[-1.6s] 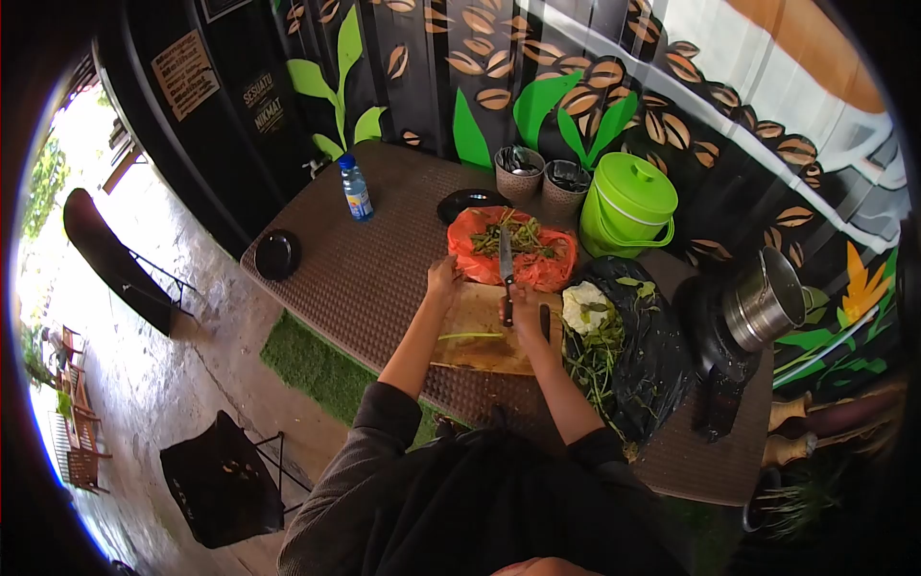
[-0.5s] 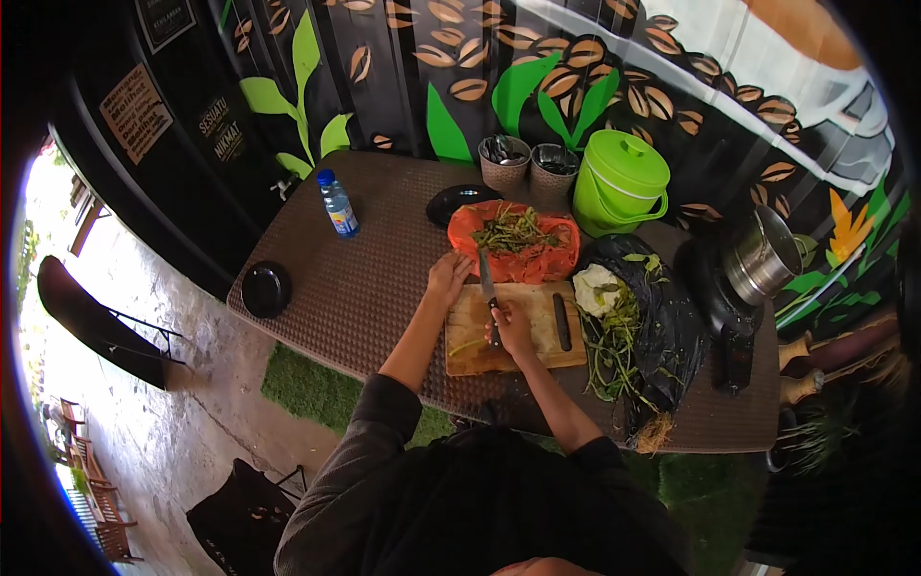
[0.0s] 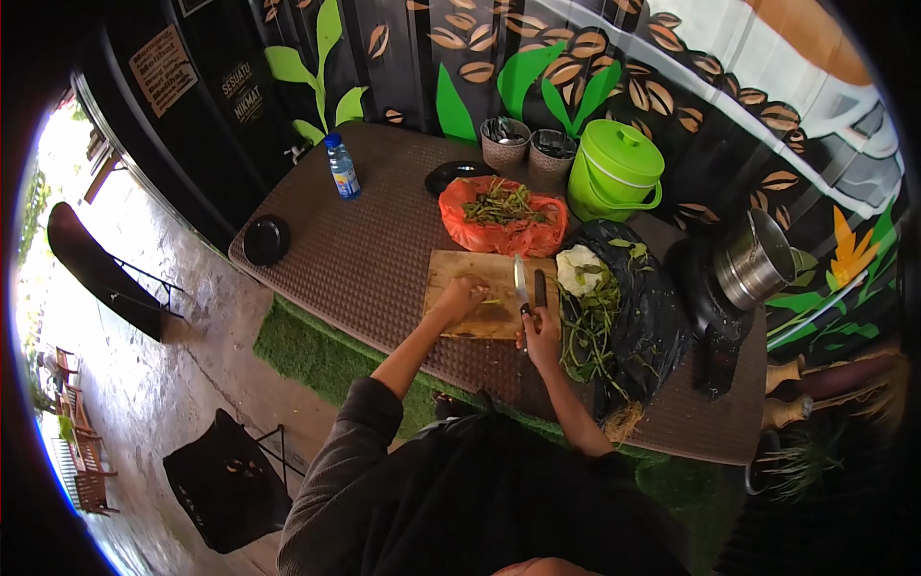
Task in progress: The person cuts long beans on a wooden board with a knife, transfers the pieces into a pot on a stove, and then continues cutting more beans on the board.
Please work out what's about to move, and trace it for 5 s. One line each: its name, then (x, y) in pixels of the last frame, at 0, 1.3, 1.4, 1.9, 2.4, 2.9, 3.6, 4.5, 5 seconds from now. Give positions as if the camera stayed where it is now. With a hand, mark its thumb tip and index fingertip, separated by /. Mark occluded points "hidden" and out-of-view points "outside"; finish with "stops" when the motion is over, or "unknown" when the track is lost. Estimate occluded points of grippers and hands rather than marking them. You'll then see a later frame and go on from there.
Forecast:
kitchen knife with black handle: (524, 300) (481, 315) (484, 314) (484, 283) (507, 308) (517, 316) (510, 341) (496, 348) (500, 334)
long green bean: (471, 300) (438, 322) (438, 322) (440, 323) (438, 328) (436, 331) (431, 308) (441, 306) (441, 306)
left hand: (487, 291)/(487, 282) (435, 285)/(435, 283) (436, 287)/(436, 284) (440, 290)/(436, 287) (445, 292)/(439, 287) (451, 296)/(444, 291) (452, 301)/(452, 291) (456, 339)/(449, 337) (464, 338)/(459, 333)
right hand: (525, 309)/(524, 312) (494, 330)/(501, 323) (496, 330)/(503, 325) (495, 301)/(504, 304) (510, 331)/(511, 327) (525, 338)/(534, 332) (518, 354)/(524, 349) (510, 356)/(507, 362) (514, 337)/(518, 348)

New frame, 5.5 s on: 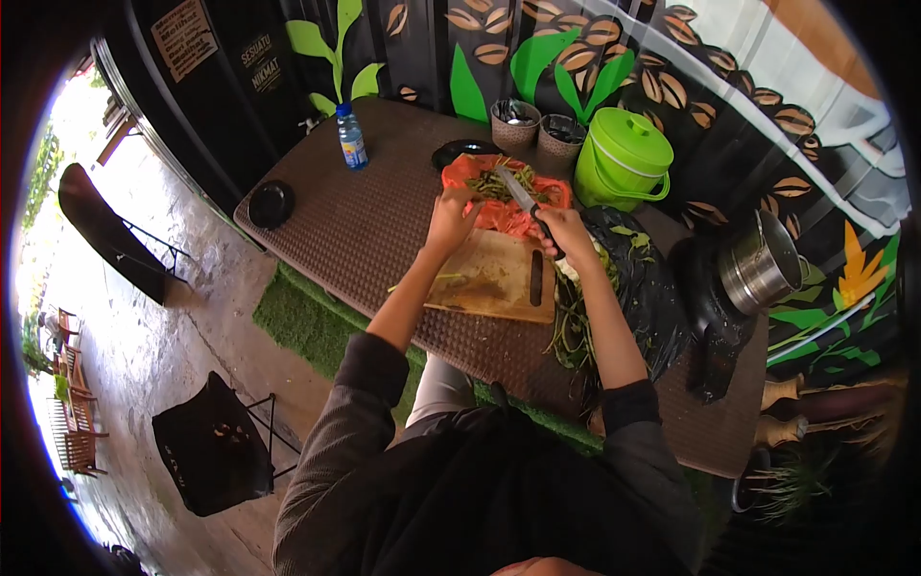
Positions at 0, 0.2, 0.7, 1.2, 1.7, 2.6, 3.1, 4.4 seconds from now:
kitchen knife with black handle: (527, 202) (537, 181) (554, 222) (573, 239) (533, 220) (538, 226) (527, 215) (519, 281)
left hand: (479, 203)/(478, 197) (482, 189)/(483, 182) (486, 197)/(485, 199) (488, 201)/(492, 183) (494, 202)/(503, 187) (500, 205)/(504, 182) (463, 186)/(448, 177) (449, 271)/(449, 265)
right hand: (537, 209)/(536, 220) (543, 188)/(549, 198) (565, 245)/(570, 226) (583, 255)/(585, 248) (538, 230)/(543, 224) (539, 236)/(545, 224) (538, 230)/(540, 225) (530, 300)/(532, 298)

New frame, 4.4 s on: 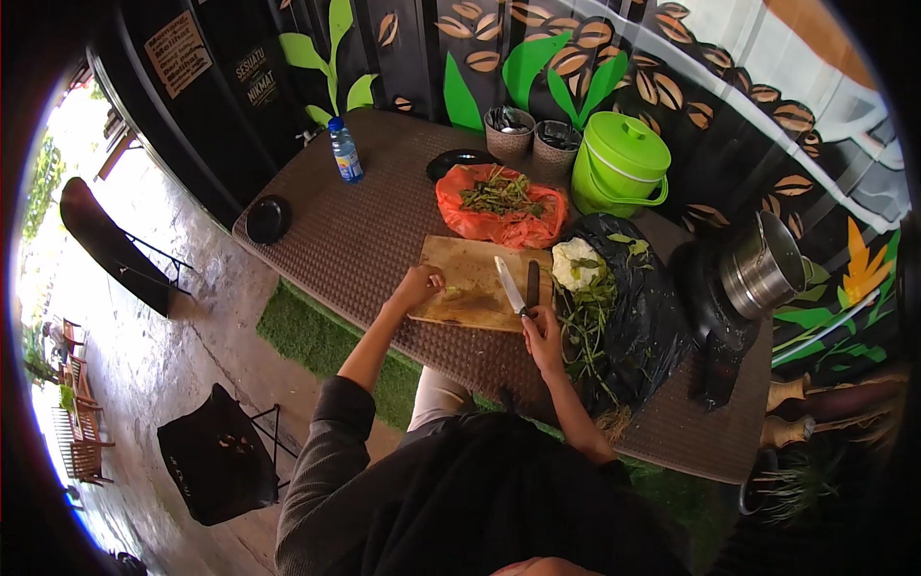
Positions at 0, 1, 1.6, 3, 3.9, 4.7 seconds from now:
kitchen knife with black handle: (514, 294) (505, 288) (511, 287) (513, 289) (515, 283) (494, 298)
long green bean: (436, 287) (470, 290) (477, 289) (481, 293) (485, 276) (468, 288)
left hand: (443, 285)/(444, 279) (479, 286)/(482, 279) (483, 285)/(483, 278) (486, 288)/(487, 281) (478, 286)/(470, 287) (465, 283)/(476, 281)
right hand: (525, 313)/(527, 311) (515, 301)/(505, 290) (524, 300)/(511, 289) (524, 303)/(511, 295) (527, 299)/(515, 283) (504, 317)/(496, 295)

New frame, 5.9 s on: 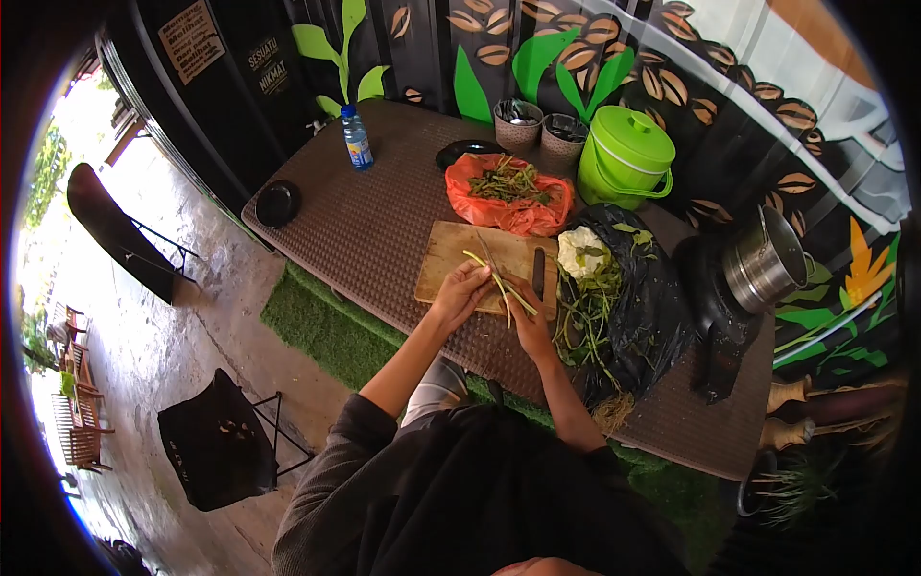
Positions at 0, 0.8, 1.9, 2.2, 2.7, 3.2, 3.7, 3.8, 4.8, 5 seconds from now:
kitchen knife with black handle: (498, 274) (492, 272) (489, 273) (489, 270) (491, 249) (496, 285) (540, 302) (541, 304) (514, 316) (512, 311)
long green bean: (495, 276) (498, 289) (493, 301) (485, 297) (480, 274) (445, 268) (446, 271) stops
split green bean strip: hidden hidden hidden hidden (522, 279) (475, 289) (498, 293) (500, 293) (472, 303) (471, 304)
left hand: (483, 263)/(487, 261) (476, 261)/(480, 259) (468, 253)/(473, 254) (469, 255)/(474, 255) (470, 250)/(469, 241) (426, 247)/(422, 239) (503, 289)/(504, 281) (500, 290)/(502, 285) (481, 295)/(488, 289) (492, 294)/(497, 286)
right hand: (508, 291)/(502, 272) (501, 288)/(493, 271) (493, 281)/(486, 265) (491, 277)/(486, 259) (500, 256)/(490, 254) (505, 288)/(499, 296) (538, 326)/(537, 324) (539, 331)/(538, 328) (514, 338)/(526, 323) (514, 330)/(526, 315)

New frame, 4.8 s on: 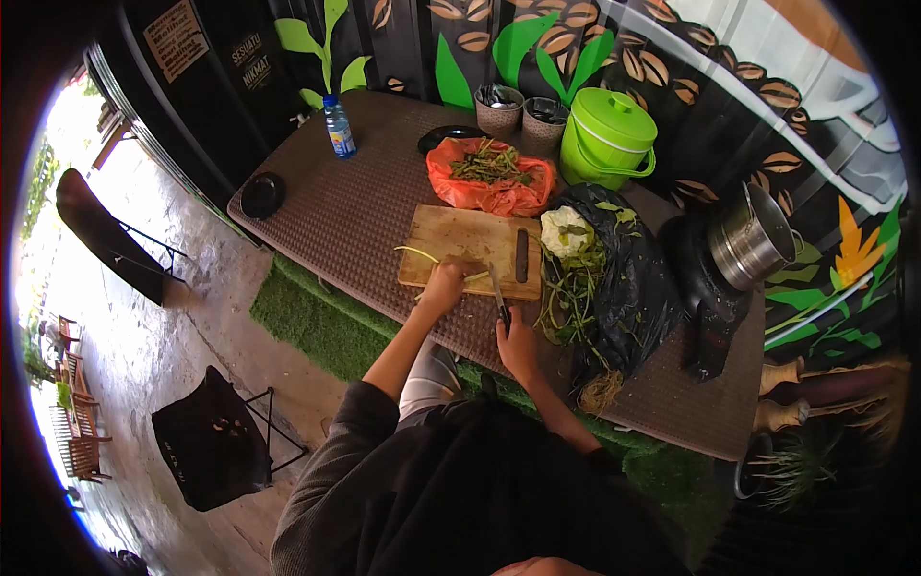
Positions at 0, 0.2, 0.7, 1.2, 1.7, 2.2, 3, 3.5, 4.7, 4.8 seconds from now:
kitchen knife with black handle: (498, 295) (496, 291) (493, 282) (487, 278) (485, 277) (483, 277) (478, 278) stops
split green bean strip: (455, 284) (454, 284) (449, 281) (447, 281) (430, 286) (428, 294) (425, 293) (424, 295) hidden hidden
right hand: (499, 317)/(511, 302) (498, 310)/(510, 294) (492, 297)/(506, 286) (485, 295)/(500, 283) (482, 299)/(497, 284) (480, 293)/(495, 285) (476, 298)/(491, 290) stops

